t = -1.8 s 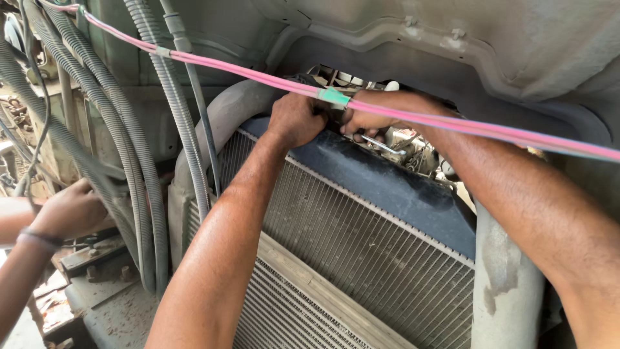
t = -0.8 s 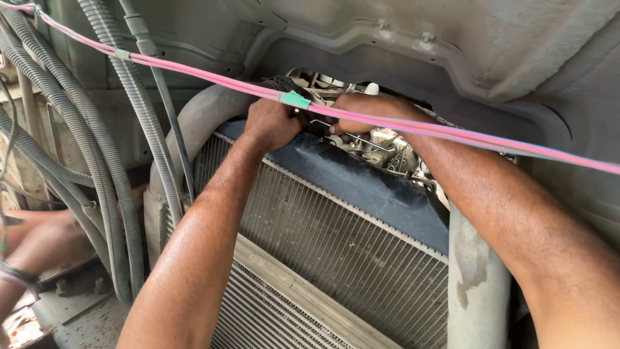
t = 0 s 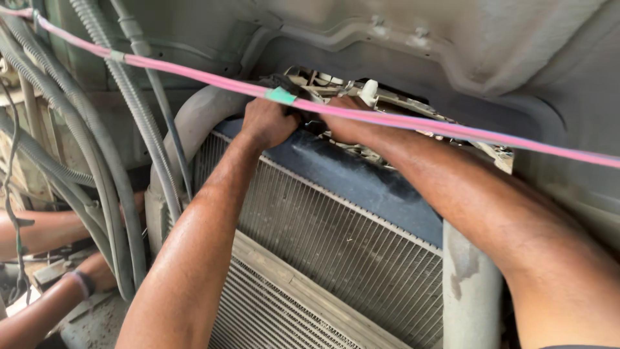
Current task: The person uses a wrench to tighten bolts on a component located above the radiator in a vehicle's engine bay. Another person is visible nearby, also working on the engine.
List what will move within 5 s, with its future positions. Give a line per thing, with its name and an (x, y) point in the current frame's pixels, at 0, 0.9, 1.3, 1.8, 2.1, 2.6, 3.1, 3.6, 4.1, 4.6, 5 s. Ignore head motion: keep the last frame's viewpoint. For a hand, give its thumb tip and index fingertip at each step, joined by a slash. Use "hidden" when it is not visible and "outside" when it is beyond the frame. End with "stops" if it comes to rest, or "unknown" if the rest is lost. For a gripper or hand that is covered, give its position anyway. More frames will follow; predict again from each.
silver offset ring wrench: hidden (339, 137) (331, 134) (324, 131) (320, 128) (330, 136) (339, 136) (347, 136) (342, 138) (332, 124) (334, 125)
left hand: (299, 114)/(294, 101) (297, 116)/(292, 102) (295, 118)/(303, 109) (296, 119)/(303, 112) (296, 118)/(303, 112) (297, 119)/(304, 114) (293, 107)/(294, 100) (289, 95)/(283, 94) (300, 102)/(291, 103) stops
right hand: (333, 123)/(332, 122) (316, 129)/(324, 134) (311, 127)/(315, 126) (309, 125)/(314, 125) (308, 124)/(310, 121) (316, 130)/(325, 135) (334, 121)/(333, 121) (327, 131)/(335, 131) (324, 132)/(324, 135) (327, 127)/(331, 121) (345, 125)/(335, 123)

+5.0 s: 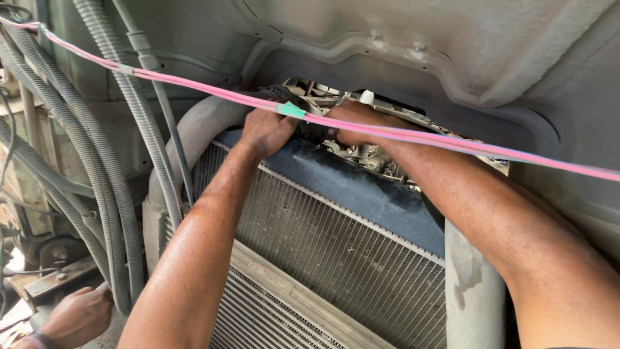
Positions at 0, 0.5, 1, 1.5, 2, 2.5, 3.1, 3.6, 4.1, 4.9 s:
silver offset ring wrench: (332, 134) (347, 144) (332, 135) (334, 133) (344, 143) (343, 147) (334, 132) (344, 143) (337, 140) (329, 138)
right hand: (343, 134)/(334, 132) (328, 141)/(336, 145) (335, 139)/(333, 134) (332, 135)/(340, 132) (324, 141)/(333, 146) (327, 142)/(335, 144) (330, 138)/(333, 131) (326, 140)/(334, 145) (322, 139)/(335, 142) (313, 137)/(320, 137)

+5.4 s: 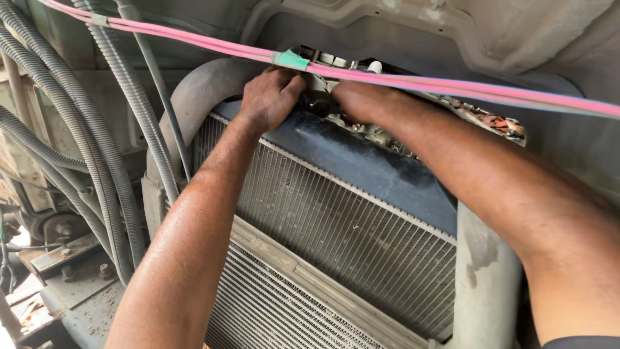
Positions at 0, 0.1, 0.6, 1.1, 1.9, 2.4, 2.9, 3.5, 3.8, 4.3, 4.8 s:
silver offset ring wrench: (334, 108) (334, 108) (344, 112) (346, 110) (330, 114) (338, 116) (345, 117) (345, 116) (358, 113) (336, 109) (335, 109)
left hand: (299, 79)/(297, 79) (298, 75)/(299, 74) (298, 83)/(286, 76) (295, 86)/(287, 71) (302, 97)/(283, 75) (300, 92)/(282, 68) (305, 99)/(288, 80) (308, 98)/(285, 78) (306, 94)/(295, 78) (306, 99)/(287, 76) (305, 100)/(290, 84)
right hand: (349, 105)/(341, 102) (348, 107)/(342, 106) (327, 108)/(336, 111) (332, 107)/(330, 107) (314, 108)/(320, 112) (339, 100)/(331, 95) (327, 115)/(329, 114) (328, 112)/(334, 113) (343, 111)/(345, 110) (344, 108)/(334, 99) (338, 107)/(338, 104)

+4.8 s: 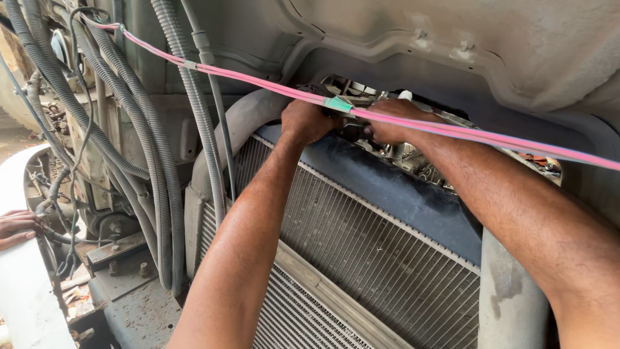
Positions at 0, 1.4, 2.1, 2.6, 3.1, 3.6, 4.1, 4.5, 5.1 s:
silver offset ring wrench: (370, 134) hidden (379, 147) (372, 146) (387, 146) (388, 131) (384, 143) stops
right hand: (373, 132)/(374, 129) (375, 138)/(369, 129) (361, 143)/(364, 139) (354, 141)/(360, 145) (366, 138)/(373, 138) (384, 133)/(375, 124) (366, 136)/(360, 128) (362, 136)/(363, 141) (365, 139)/(365, 135)

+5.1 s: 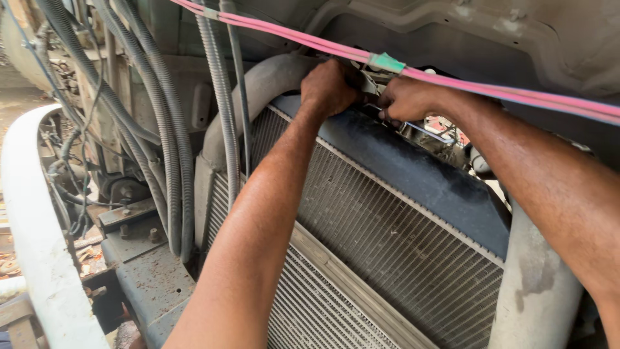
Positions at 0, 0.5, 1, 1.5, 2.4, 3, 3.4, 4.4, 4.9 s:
silver offset ring wrench: (408, 123) (389, 110) (399, 111) (379, 102) (379, 102) (383, 90) (388, 111) (404, 128) (391, 117)
left hand: (364, 102)/(358, 81) (369, 86)/(352, 81) (366, 85)/(343, 87) (345, 86)/(349, 84) (344, 84)/(353, 79) (347, 92)/(353, 83) (356, 102)/(341, 81) (355, 100)/(345, 83) (357, 100)/(352, 84)
right hand: (384, 117)/(383, 113) (395, 114)/(387, 107) (390, 105)/(391, 107) (365, 111)/(372, 102) (363, 109)/(369, 106) (379, 92)/(383, 93) (384, 110)/(383, 117) (371, 117)/(377, 123) (390, 118)/(384, 115)

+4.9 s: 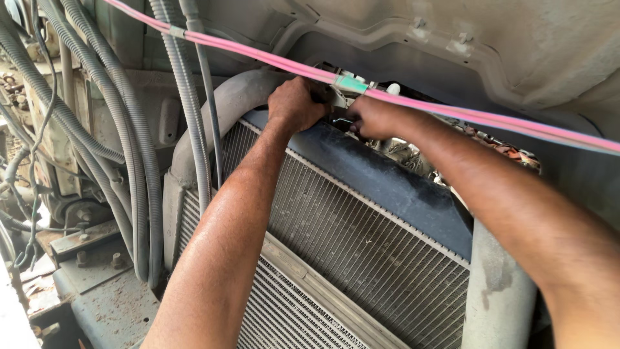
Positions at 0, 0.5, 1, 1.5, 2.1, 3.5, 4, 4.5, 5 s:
silver offset ring wrench: (360, 127) (365, 132) (370, 137) (367, 131) (362, 131) (362, 123) (372, 128) (362, 123) (362, 125)
left hand: (328, 111)/(323, 96) (327, 111)/(315, 91) (326, 113)/(313, 92) (326, 110)/(314, 92) (327, 110)/(321, 94) (329, 107)/(315, 96) (331, 103)/(322, 93) (331, 102)/(322, 93) (334, 97)/(322, 85)
right hand: (360, 128)/(354, 125) (363, 125)/(356, 120) (347, 129)/(355, 130) (345, 123)/(357, 125) (345, 122)/(349, 129) (371, 125)/(366, 121) (359, 121)/(347, 110) (361, 122)/(362, 118) (353, 109)/(352, 116)

